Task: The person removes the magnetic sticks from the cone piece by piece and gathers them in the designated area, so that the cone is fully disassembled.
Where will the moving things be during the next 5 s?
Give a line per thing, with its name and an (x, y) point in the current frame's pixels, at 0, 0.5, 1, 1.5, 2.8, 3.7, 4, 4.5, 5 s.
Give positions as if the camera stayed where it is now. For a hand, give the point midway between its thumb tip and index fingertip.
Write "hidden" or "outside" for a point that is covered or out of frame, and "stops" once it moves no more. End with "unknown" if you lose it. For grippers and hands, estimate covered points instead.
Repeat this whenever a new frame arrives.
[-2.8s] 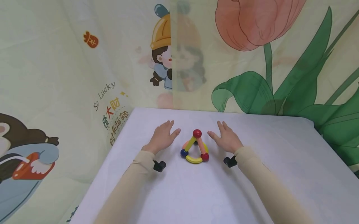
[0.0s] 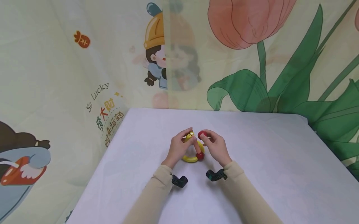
red magnetic ball: (202, 135) (220, 137) (217, 130) (213, 130) stops
straight pink magnetic stick: (197, 147) (197, 147) (197, 147) (197, 147) (199, 146) (212, 154) (213, 155) (213, 157) (214, 157)
straight yellow magnetic stick: (188, 138) (188, 138) (186, 140) (186, 141) (168, 154) (164, 159) stops
straight yellow magnetic stick: hidden hidden hidden hidden (191, 138) (194, 145) hidden hidden hidden
left hand: (194, 133) (195, 135) (191, 138) (189, 141) (166, 149) (196, 147) (195, 158) (198, 157) (199, 156)
right hand: (199, 134) (219, 137) (216, 130) (213, 130) (197, 145) (210, 155) (212, 156) (213, 159) (217, 160)

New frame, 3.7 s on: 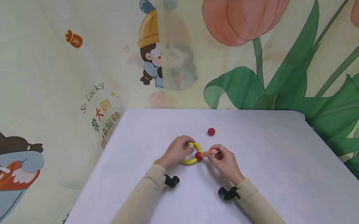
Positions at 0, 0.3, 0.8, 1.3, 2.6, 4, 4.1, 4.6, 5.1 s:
red magnetic ball: (199, 156) (199, 156) (196, 156) (195, 155) (192, 155) (192, 155) (192, 155) (192, 155) (193, 151)
straight pink magnetic stick: (209, 153) (210, 154) (210, 156) (211, 157) (240, 138) (242, 133) stops
straight yellow magnetic stick: (191, 144) hidden hidden hidden (178, 150) stops
left hand: (193, 146) (193, 158) (195, 156) (197, 155) (171, 150) (169, 152) (170, 152) (170, 153) (173, 155)
right hand: (208, 154) (210, 155) (210, 158) (215, 159) (246, 138) (252, 133) (250, 133) (200, 153) (176, 159)

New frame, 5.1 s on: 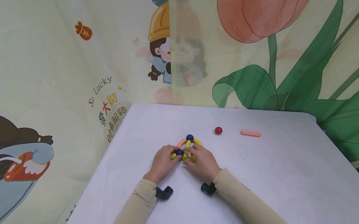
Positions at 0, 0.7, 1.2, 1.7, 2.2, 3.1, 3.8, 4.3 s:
red magnetic ball: (200, 150) (201, 146) (195, 146) (193, 145) stops
blue magnetic ball: (180, 152) (187, 162) (190, 165) stops
blue magnetic ball: (190, 138) (180, 144) (176, 149) (174, 150) stops
straight yellow magnetic stick: (172, 156) (180, 179) (191, 183) (192, 182) (192, 181) (192, 181) (192, 181) (196, 180)
straight yellow magnetic stick: (187, 148) (191, 151) (190, 152) (192, 151) (216, 144) (252, 141) stops
curved yellow magnetic stick: (192, 159) (195, 160) (196, 161) (197, 157) (196, 155) stops
curved yellow magnetic stick: (198, 142) (191, 142) (185, 144) (183, 144) stops
curved pink magnetic stick: (181, 142) (178, 155) (180, 162) stops
left hand: (179, 153) (175, 149) (176, 149) (174, 149) stops
right hand: (183, 157) (193, 153) (193, 154) (197, 152) (221, 146) (258, 142) (259, 140) (243, 151)

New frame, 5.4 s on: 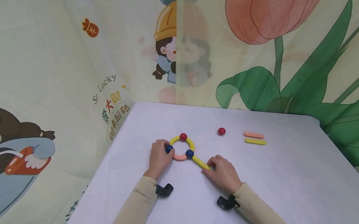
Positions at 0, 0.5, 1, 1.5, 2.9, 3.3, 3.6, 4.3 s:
red magnetic ball: (183, 137) (176, 137) (175, 137) (175, 137) (173, 136) (173, 136) (177, 137) (178, 138)
straight yellow magnetic stick: (201, 164) (202, 158) (201, 158) (210, 155) (256, 149) stops
curved yellow magnetic stick: (191, 144) (186, 142) (183, 141) (183, 141) (182, 141) (182, 141) (186, 141) (188, 142)
curved yellow magnetic stick: (174, 140) (170, 140) (167, 140) (167, 140) (167, 139) (167, 138) (171, 140) (172, 143)
left hand: (171, 148) (183, 152) (186, 152) (183, 151) (175, 147) (173, 146) (172, 146) (183, 155)
right hand: (204, 170) (206, 162) (205, 162) (215, 159) (264, 151) (265, 151) (261, 152) (194, 154)

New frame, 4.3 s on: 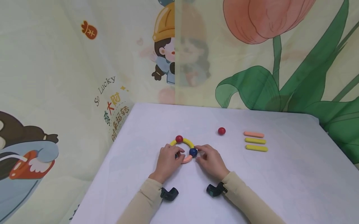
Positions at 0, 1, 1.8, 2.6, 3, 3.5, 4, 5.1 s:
red magnetic ball: (179, 139) (181, 139) (181, 139) (181, 139) (181, 139) (185, 145) (183, 151) (182, 150)
blue magnetic ball: (193, 152) (200, 149) (208, 131) stops
curved yellow magnetic stick: (188, 142) (191, 143) (191, 143) (191, 143) (191, 143) (195, 146) (193, 148) (215, 151)
curved yellow magnetic stick: (173, 143) (175, 144) (175, 144) (175, 144) (175, 144) (178, 154) (181, 165) (181, 164)
curved pink magnetic stick: (186, 160) (187, 160) (187, 160) (187, 160) (189, 159) (198, 165) (200, 169) (200, 168)
left hand: (183, 155) (188, 161) (188, 161) (188, 161) (189, 160) (190, 156) (183, 151) (182, 150)
right hand: (195, 154) (199, 150) (208, 131) (210, 130) (201, 145) (198, 149) (196, 151) (220, 154)

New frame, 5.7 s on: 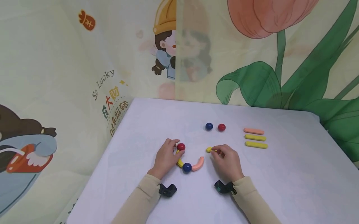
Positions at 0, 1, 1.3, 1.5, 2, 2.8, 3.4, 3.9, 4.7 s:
red magnetic ball: (181, 147) (184, 140) stops
blue magnetic ball: (187, 167) (183, 158) stops
curved yellow magnetic stick: (179, 161) (180, 145) stops
curved pink magnetic stick: (199, 164) (194, 166) (194, 167) (195, 166) (198, 163) (200, 161) (203, 162) (208, 162) (216, 154)
left hand: (181, 148) (187, 161) stops
right hand: (211, 152) (198, 167) (198, 168) (198, 168) (200, 164) (203, 161) (203, 164) (210, 164) (219, 157)

